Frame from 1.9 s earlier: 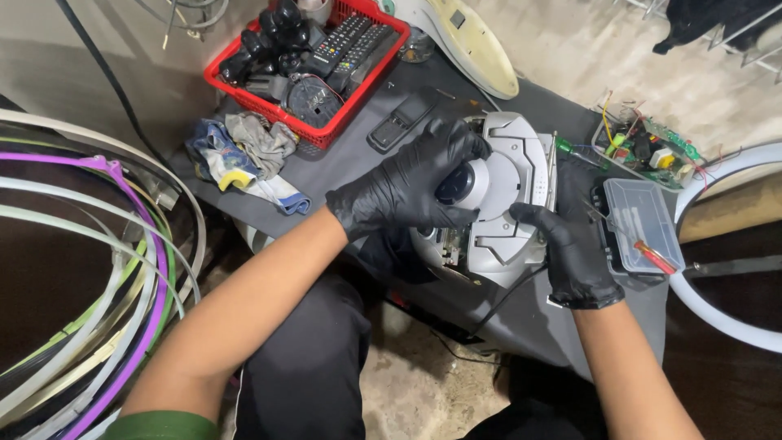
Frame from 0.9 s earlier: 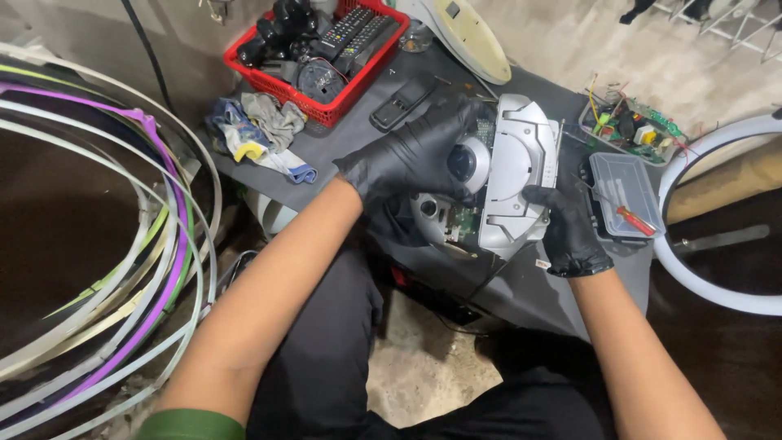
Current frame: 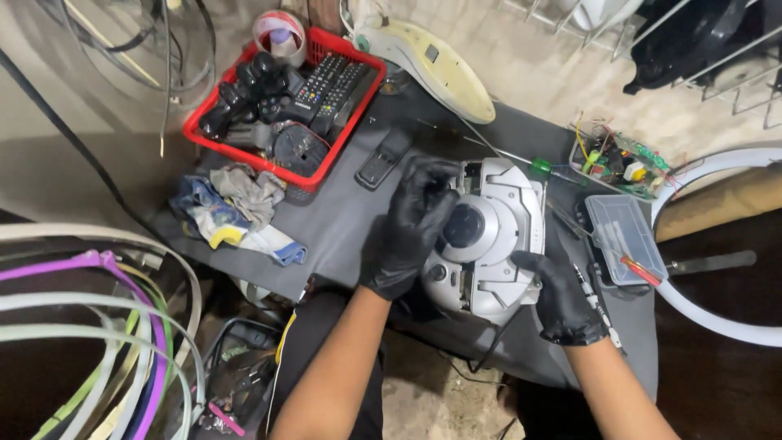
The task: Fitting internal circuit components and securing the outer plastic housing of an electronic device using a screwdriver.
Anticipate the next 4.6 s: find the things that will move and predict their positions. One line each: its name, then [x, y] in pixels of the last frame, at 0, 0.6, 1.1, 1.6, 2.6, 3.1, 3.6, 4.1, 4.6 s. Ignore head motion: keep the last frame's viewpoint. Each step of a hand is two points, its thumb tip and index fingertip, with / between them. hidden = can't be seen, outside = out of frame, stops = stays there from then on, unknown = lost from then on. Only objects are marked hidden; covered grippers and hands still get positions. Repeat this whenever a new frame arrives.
boombox front half with round display and circuit board: [462, 230] [459, 241] [462, 253] [458, 256] [460, 242] [457, 231] [457, 223] [445, 222] [454, 231]
silver boombox rear housing: [514, 235] [517, 245] [523, 248] [522, 247] [554, 239] [562, 225] [601, 218] [569, 223] [550, 231]
left hand: [453, 182]/[451, 162] [472, 196]/[469, 191] [470, 216]/[467, 159] [476, 210]/[470, 155] [451, 196]/[455, 164] [437, 190]/[451, 175] [426, 179]/[448, 179] [420, 177]/[436, 177] [437, 186]/[445, 176]
right hand: [511, 251]/[522, 207] [509, 262]/[522, 201] [507, 279]/[546, 195] [503, 280]/[560, 194] [558, 266]/[580, 207] [580, 260]/[578, 247] [627, 253]/[621, 196] [599, 274]/[596, 266] [549, 267]/[566, 194]

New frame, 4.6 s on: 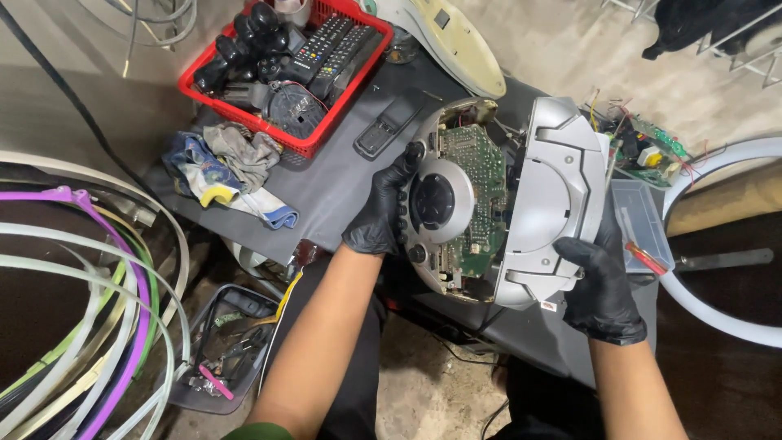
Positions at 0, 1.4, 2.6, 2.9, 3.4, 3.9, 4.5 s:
boombox front half with round display and circuit board: [447, 202] [444, 210] [455, 231] stops
silver boombox rear housing: [550, 203] [524, 207] [526, 212] [521, 211] stops
left hand: [430, 151]/[441, 143] [450, 164]/[445, 128] [423, 192]/[419, 146] [463, 188]/[455, 117] [469, 196]/[462, 114] [482, 191]/[469, 115] [453, 195]/[465, 132]
right hand: [546, 241]/[570, 164] [514, 249]/[585, 148] [507, 277]/[585, 164] [494, 276]/[569, 157] [491, 274]/[560, 162] [503, 278]/[572, 168] [499, 270]/[568, 175]

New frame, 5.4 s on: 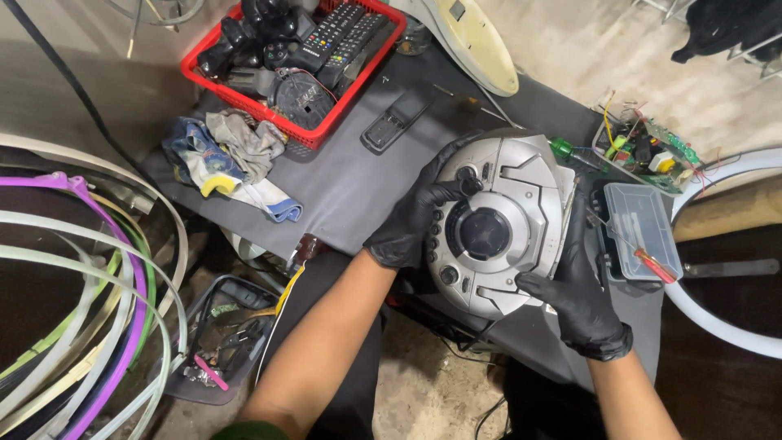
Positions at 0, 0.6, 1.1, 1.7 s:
left hand: [492, 177]/[488, 125] [494, 181]/[487, 129] [491, 187]/[482, 138] [492, 197]/[487, 132]
right hand: [499, 282]/[575, 175] [513, 283]/[563, 177] [522, 257]/[566, 185] [531, 251]/[570, 186]

